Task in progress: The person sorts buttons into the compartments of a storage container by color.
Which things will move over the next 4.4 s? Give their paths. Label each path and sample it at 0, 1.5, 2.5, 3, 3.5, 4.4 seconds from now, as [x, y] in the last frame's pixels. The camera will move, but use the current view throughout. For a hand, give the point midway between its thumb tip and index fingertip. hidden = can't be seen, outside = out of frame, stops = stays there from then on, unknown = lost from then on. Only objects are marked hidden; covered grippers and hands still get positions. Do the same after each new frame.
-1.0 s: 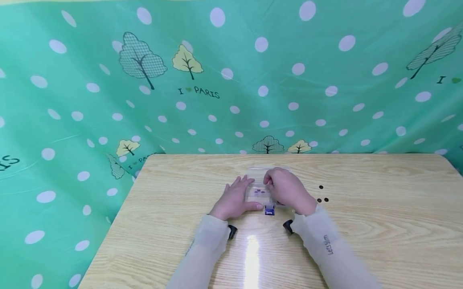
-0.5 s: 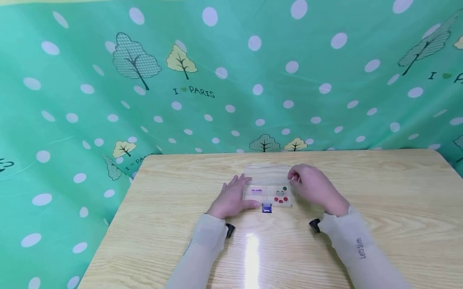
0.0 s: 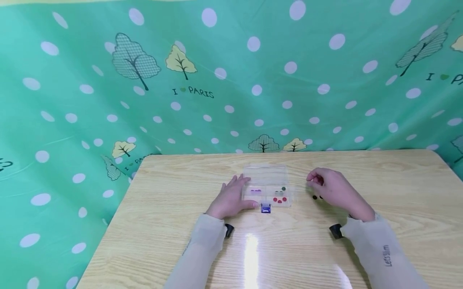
right hand: [308, 184] [320, 199] [321, 199] [322, 198] [321, 198] [320, 194]

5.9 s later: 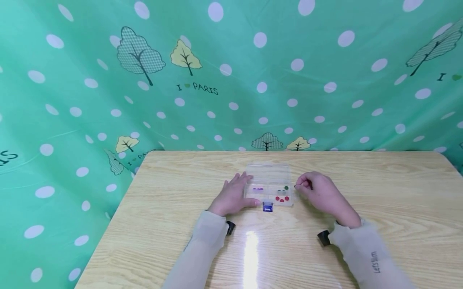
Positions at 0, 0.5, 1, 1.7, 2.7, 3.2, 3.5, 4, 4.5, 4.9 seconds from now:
dark brown button: [295, 186] [285, 187] [277, 188] [268, 191] [265, 194] stops
right hand: [297, 188] [286, 190] [278, 190] [269, 192] [264, 195] [263, 196] [264, 195] [270, 191] [280, 188] [289, 184]

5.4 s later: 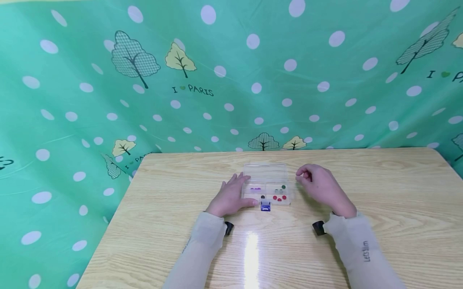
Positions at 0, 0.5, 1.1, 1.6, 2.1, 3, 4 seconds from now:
right hand: [297, 178] [304, 177] [312, 179] [314, 183] stops

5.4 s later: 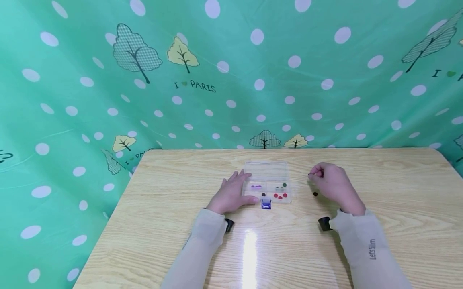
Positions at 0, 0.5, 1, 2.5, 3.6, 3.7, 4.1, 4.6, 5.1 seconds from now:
dark brown button: [310, 174] [303, 175] [296, 176] [273, 184] [260, 188] [260, 189] stops
right hand: [310, 177] [304, 178] [297, 179] [273, 186] [259, 191] stops

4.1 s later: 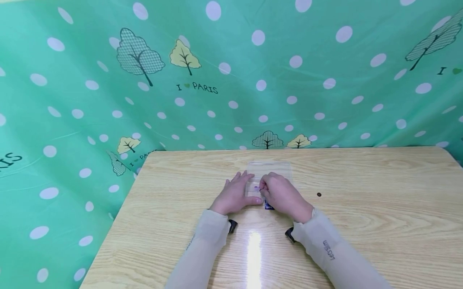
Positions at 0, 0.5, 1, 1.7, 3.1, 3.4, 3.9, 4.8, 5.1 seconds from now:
right hand: [260, 192] [258, 192] [260, 192] [275, 188] [304, 184] [311, 186] [316, 192] [318, 196] [318, 196]

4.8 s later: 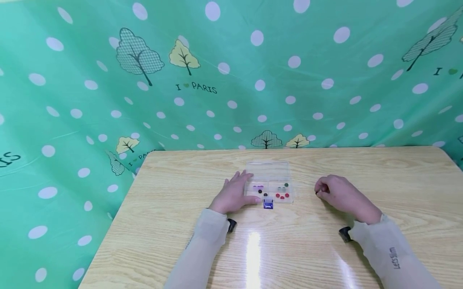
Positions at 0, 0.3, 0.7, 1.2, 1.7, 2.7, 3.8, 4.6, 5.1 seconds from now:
dark brown button: [316, 193] [316, 193] [317, 193] [316, 192] [313, 191] [297, 187] [281, 187] [272, 189] [265, 189]
right hand: [317, 195] [317, 195] [318, 195] [317, 193] [313, 191] [298, 188] [281, 189] [272, 190] [265, 191]

